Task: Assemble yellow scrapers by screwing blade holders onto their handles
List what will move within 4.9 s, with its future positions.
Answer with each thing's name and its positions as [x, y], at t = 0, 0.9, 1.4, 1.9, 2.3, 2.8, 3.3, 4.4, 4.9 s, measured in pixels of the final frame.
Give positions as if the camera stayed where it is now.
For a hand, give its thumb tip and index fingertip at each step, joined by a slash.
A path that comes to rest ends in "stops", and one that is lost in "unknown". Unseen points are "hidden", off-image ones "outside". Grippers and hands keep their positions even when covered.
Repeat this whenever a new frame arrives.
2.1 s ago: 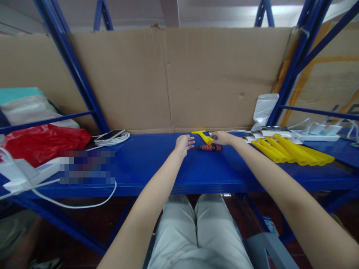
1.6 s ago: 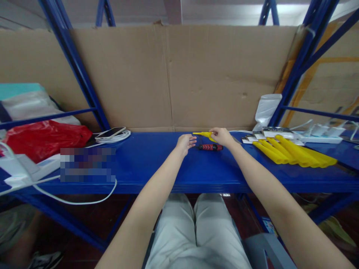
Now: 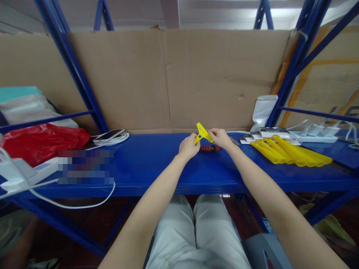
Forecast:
yellow scraper handle: [197, 140] [194, 147] stops
metal scraper blade: [233, 140] [233, 140] [232, 140] [218, 133] [217, 136] [215, 137] [211, 142] [212, 144] [213, 143]
left hand: [199, 144]/[199, 138] [201, 146]/[200, 145] [201, 146]/[198, 144] [201, 146]/[199, 144] [201, 146]/[199, 144] [201, 147]/[199, 144] [202, 148]/[200, 146] [205, 147]/[203, 144] [205, 147]/[208, 139]
right hand: [209, 132]/[209, 138] [232, 140]/[238, 138] [230, 140]/[236, 138] [225, 129]/[225, 126] [219, 127]/[221, 124] [213, 127]/[216, 124] [206, 132]/[208, 130] stops

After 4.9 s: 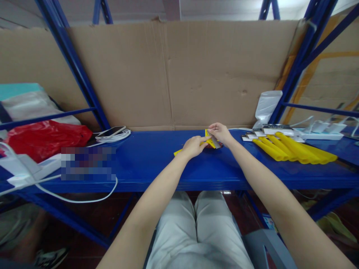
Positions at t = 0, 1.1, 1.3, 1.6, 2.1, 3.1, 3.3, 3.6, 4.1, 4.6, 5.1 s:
metal scraper blade: [215, 140] [215, 139] [215, 139] [215, 139] [215, 139] [210, 134] [209, 134] [208, 135] [207, 135] [208, 135] [215, 140]
right hand: [208, 130]/[209, 128] [206, 132]/[209, 135] [206, 132]/[209, 135] [207, 131]/[209, 135] [205, 129]/[211, 134] [208, 134]/[210, 134] [207, 138]/[211, 138] [207, 141]/[213, 140] [206, 140]/[213, 141] [205, 138]/[213, 141] [211, 133]/[212, 135]

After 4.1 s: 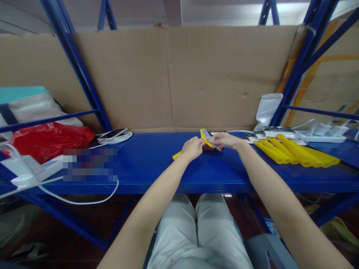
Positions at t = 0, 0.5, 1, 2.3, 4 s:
metal scraper blade: [208, 137] [208, 137] [216, 142] [215, 141] [208, 137]
left hand: [203, 143]/[206, 137] [203, 144]/[206, 136] [209, 147]/[214, 141] [208, 146]/[213, 140] [202, 142]/[205, 136]
right hand: [206, 142]/[214, 143] [206, 140]/[214, 143] [212, 136]/[213, 138] [208, 135]/[214, 138] unknown

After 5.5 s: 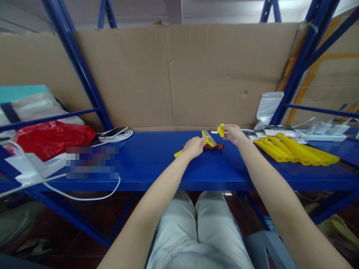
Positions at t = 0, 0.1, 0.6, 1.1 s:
yellow blade holder plate: [221, 130] [219, 130] [213, 136] [212, 137]
right hand: [221, 127]/[221, 127] [218, 129]/[218, 127] [211, 133]/[213, 135] [208, 134]/[209, 135]

